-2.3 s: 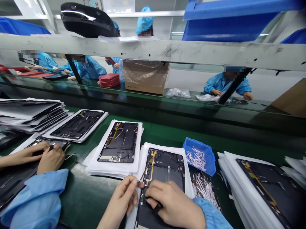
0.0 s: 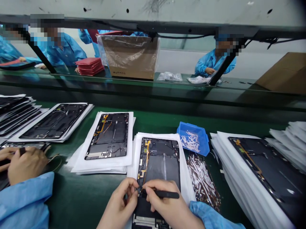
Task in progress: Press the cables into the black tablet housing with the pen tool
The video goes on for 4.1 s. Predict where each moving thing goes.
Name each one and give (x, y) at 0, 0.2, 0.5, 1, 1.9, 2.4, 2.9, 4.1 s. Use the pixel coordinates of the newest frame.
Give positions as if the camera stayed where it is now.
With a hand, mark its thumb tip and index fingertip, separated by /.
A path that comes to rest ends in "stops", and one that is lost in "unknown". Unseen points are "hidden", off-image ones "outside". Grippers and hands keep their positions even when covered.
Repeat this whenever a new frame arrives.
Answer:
thin dark flex cable with white backing: (145, 175) (146, 174) (149, 170) (151, 174) (157, 170) stops

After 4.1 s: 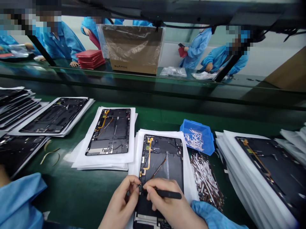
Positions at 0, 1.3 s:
black pen tool: (165, 194) (157, 198)
thin dark flex cable with white backing: (158, 169) (131, 199)
left hand: (138, 185)/(140, 186) (133, 192)/(136, 183)
right hand: (148, 186)/(143, 195) (155, 191)/(143, 185)

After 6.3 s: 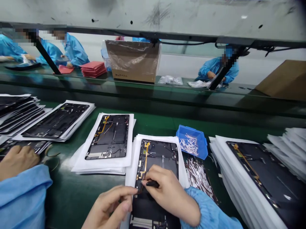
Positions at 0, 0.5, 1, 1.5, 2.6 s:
thin dark flex cable with white backing: (142, 181) (144, 181) (145, 179) (145, 179) (146, 176)
left hand: (129, 201)/(135, 191) (132, 205)/(140, 195) (134, 205)/(141, 193) (135, 206)/(142, 191) (132, 206)/(142, 191)

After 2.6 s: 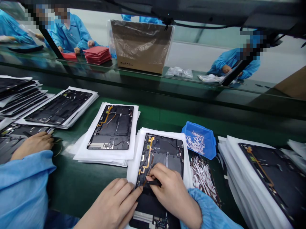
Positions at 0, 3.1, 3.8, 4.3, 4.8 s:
black pen tool: (153, 183) (161, 157) (159, 189) (187, 198) (191, 190)
left hand: (133, 200)/(144, 186) (133, 197)/(142, 188) (132, 197)/(142, 188) (132, 193)/(136, 176) (135, 181)/(135, 187)
right hand: (151, 177)/(150, 181) (163, 156)/(161, 151) (157, 196)/(145, 182) (189, 186)/(180, 171) (184, 183)/(183, 173)

